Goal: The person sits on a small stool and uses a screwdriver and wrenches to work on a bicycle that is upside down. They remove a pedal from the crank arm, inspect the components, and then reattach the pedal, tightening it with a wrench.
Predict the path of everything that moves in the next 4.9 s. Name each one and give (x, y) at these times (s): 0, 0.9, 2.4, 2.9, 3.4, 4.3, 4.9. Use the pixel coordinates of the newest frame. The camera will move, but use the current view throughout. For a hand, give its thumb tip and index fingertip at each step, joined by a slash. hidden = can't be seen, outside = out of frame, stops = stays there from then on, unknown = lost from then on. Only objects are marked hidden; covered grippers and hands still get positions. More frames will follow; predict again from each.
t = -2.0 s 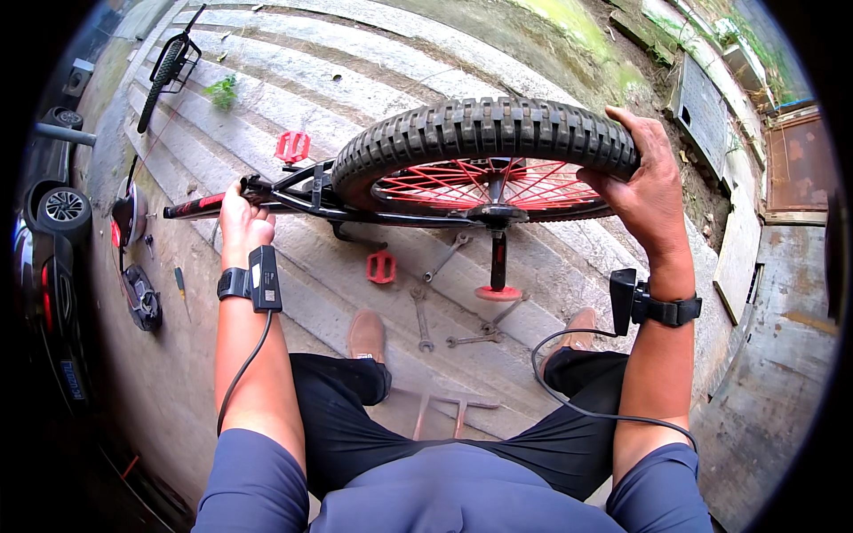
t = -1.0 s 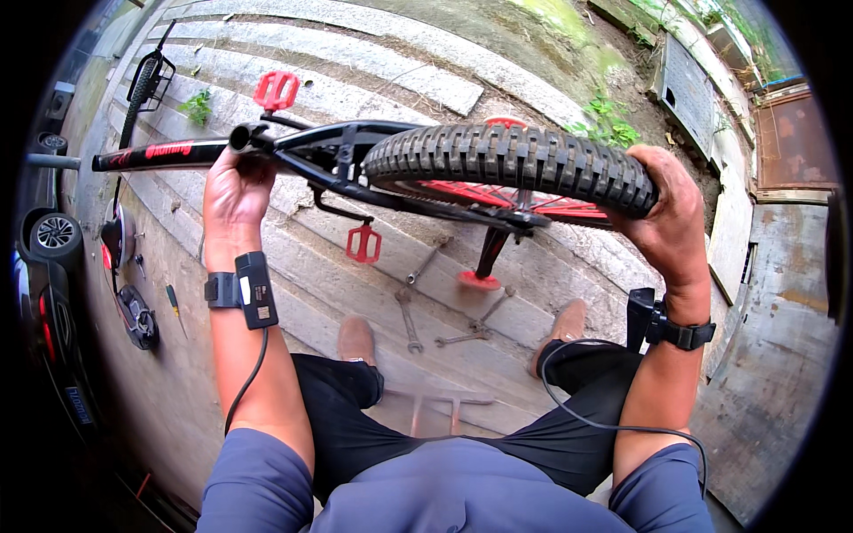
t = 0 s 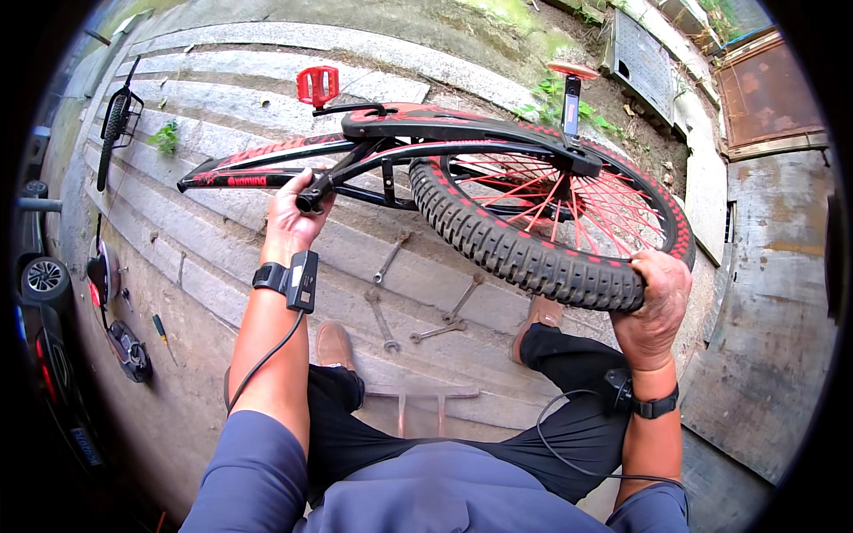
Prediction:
black and red child's bicycle: (433, 153) (434, 213) (449, 254) (438, 263) (428, 257) (421, 264) (421, 264)
left hand: (307, 169)/(315, 165) (274, 242)/(269, 231) (296, 265)/(295, 237) (320, 252)/(319, 226) (313, 247)/(312, 221) (197, 386)/(198, 375) (310, 421)/(309, 416)
right hand: (622, 283)/(637, 263) (502, 382)/(494, 341) (475, 360)/(474, 333) (489, 356)/(480, 339) (477, 357)/(487, 334) (501, 391)/(510, 363) (475, 419)/(478, 393)

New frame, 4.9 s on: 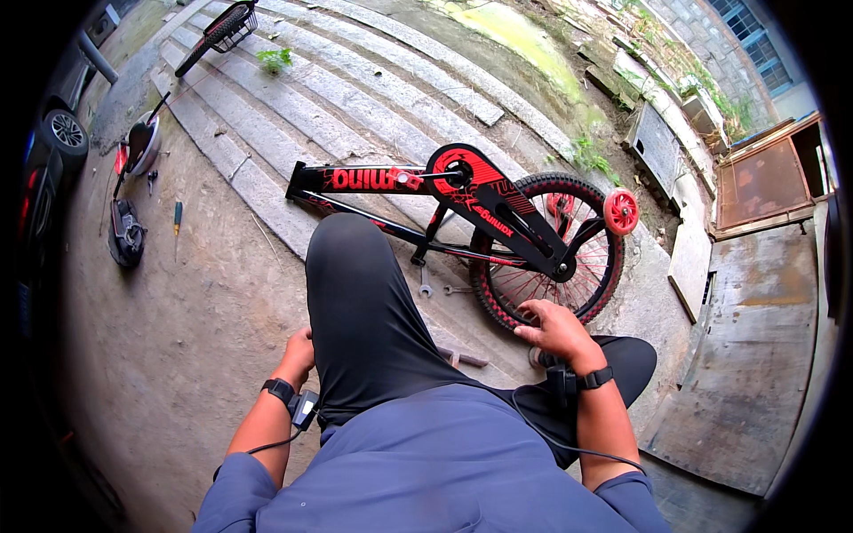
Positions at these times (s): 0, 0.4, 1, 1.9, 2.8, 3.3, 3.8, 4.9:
left hand: (329, 334)/(325, 334) (326, 321)/(328, 319) (330, 316)/(329, 313) (332, 322)/(331, 320) (384, 170)/(392, 163) (383, 174)/(386, 172) stops
right hand: (519, 332)/(523, 310) (511, 336)/(515, 316) (509, 335)/(513, 314) (506, 332)/(509, 309) (481, 311)/(485, 299) (448, 315)/(457, 300) (440, 314)/(455, 295) (434, 310)/(450, 288)

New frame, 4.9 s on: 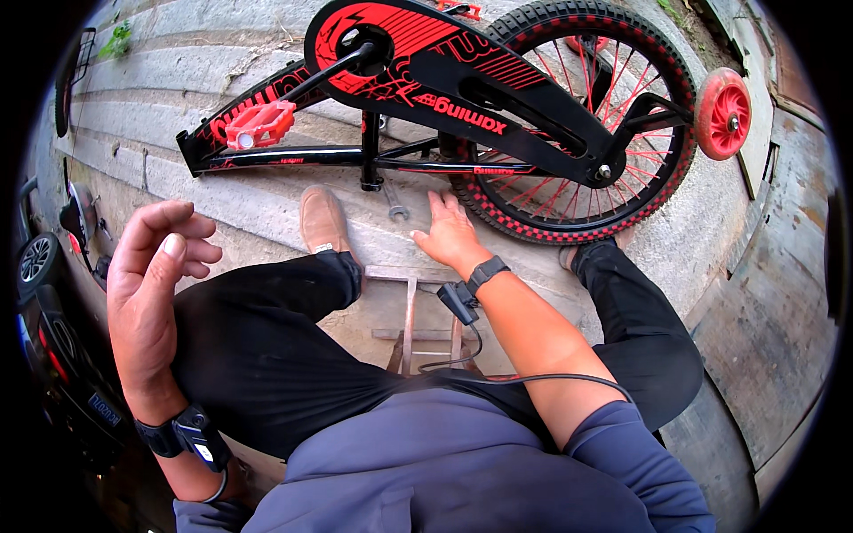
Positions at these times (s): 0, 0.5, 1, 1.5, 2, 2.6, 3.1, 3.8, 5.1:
silver combination wrench: hidden hidden hidden hidden hidden hidden (395, 160) (234, 294) (136, 255)
left hand: (172, 236)/(187, 204) (169, 228)/(184, 201) (168, 215)/(185, 192) (165, 209)/(184, 187) (168, 219)/(182, 197) (167, 218)/(181, 196) (173, 231)/(180, 201) (199, 271)/(211, 264) (124, 240)/(129, 211)
right hand: (417, 234)/(434, 191) (400, 212)/(424, 177) (396, 196)/(406, 164) (395, 148)/(395, 125) (394, 120)/(404, 108) (394, 122)/(403, 116) (399, 164)/(400, 157) (294, 330)/(287, 321) (293, 144)/(278, 125)

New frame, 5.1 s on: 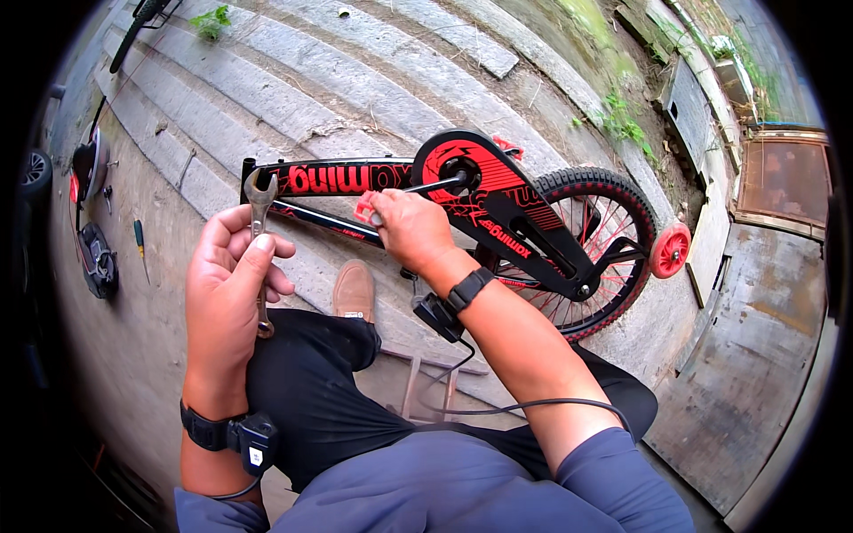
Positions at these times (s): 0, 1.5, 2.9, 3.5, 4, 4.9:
black and red child's bicycle: (500, 213) (583, 219) (559, 221) stops
silver combination wrench: (260, 253) (447, 306) (442, 239) (459, 250) (451, 253) (454, 259)
left hand: (263, 233)/(259, 209) (446, 318)/(456, 298) (440, 243)/(440, 232) (453, 252)/(455, 243) (445, 258)/(446, 247) (460, 263)/(457, 255)
right hand: (381, 222)/(374, 201) (580, 287)/(586, 263) (479, 283)/(495, 264) (484, 290)/(499, 274) stops

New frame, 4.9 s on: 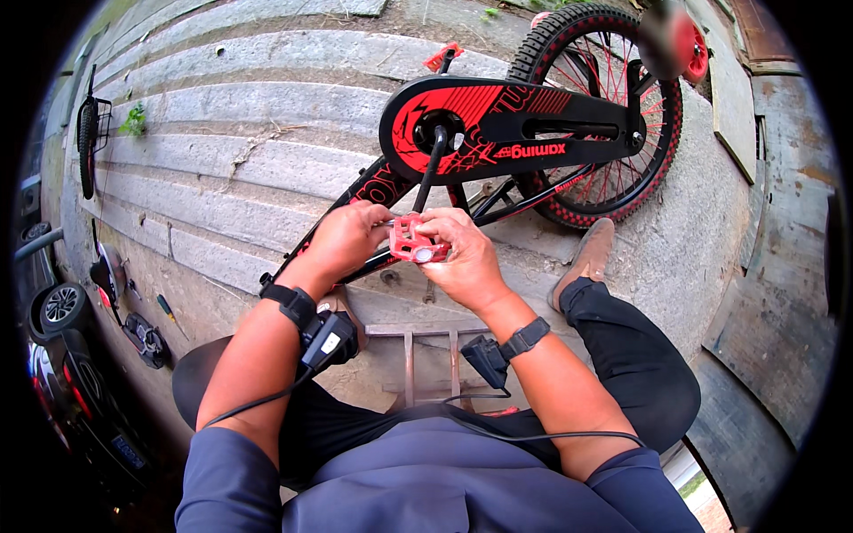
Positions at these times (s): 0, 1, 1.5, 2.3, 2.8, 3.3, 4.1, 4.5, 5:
black and red child's bicycle: (496, 133) (496, 130) (495, 134) (475, 139) (472, 131) (476, 128) (479, 133) (513, 124) (470, 122)
silver combination wrench: (382, 228) (397, 244) (406, 239) (418, 248) (425, 254) (444, 250) (461, 246) hidden hidden
left hand: (390, 229)/(388, 221) (406, 244)/(387, 251) (414, 243)/(399, 258) (434, 251)/(442, 259) (420, 275)/(411, 257) (325, 387)/(321, 364) (285, 489)/(274, 483) outside (452, 189)/(396, 174)
right hand: (418, 257)/(423, 231) (412, 265)/(432, 198) (445, 179)/(418, 209) (446, 190)/(426, 210) (459, 217)/(423, 228) (483, 211)/(440, 218) (479, 210)/(455, 197) (479, 187)/(465, 170) (460, 219)/(453, 205)

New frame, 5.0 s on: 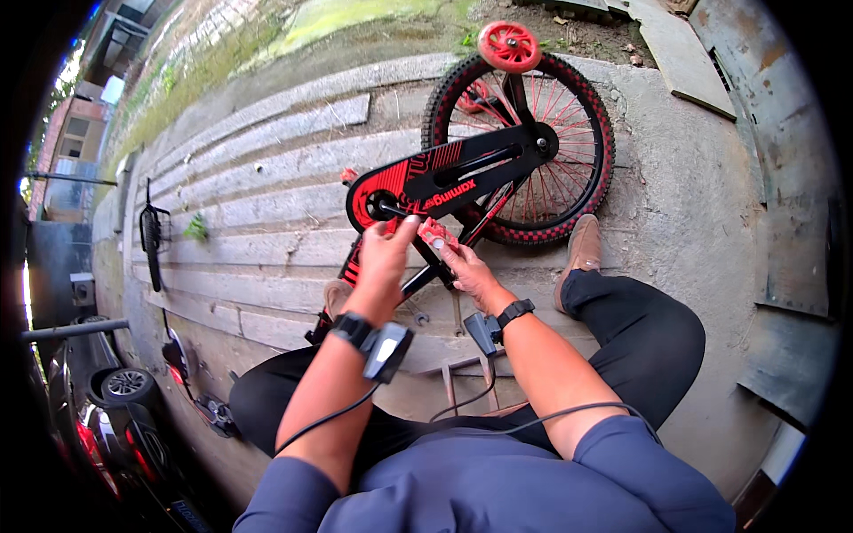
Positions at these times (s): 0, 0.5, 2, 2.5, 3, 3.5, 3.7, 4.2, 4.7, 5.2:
silver combination wrench: hidden hidden (458, 187) (436, 178) (432, 170) (420, 240) (451, 262) (463, 248) (477, 233) (491, 217)
left hand: (413, 221)/(388, 225) (456, 249)/(436, 225) (451, 238)/(452, 205) (458, 241)/(449, 205) (428, 152)/(426, 134) (405, 241)/(407, 257) (451, 272)/(458, 275) (512, 243)/(519, 245) (511, 212)/(522, 212) (495, 245)/(497, 241)
right hand: (440, 247)/(446, 245) (452, 274)/(452, 270) (473, 184)/(470, 166) (428, 178)/(433, 171) (442, 203)/(435, 175) (461, 217)/(450, 208) (465, 211)/(458, 205) (462, 207)/(456, 209) (466, 213)/(461, 208) (495, 219)/(491, 215)

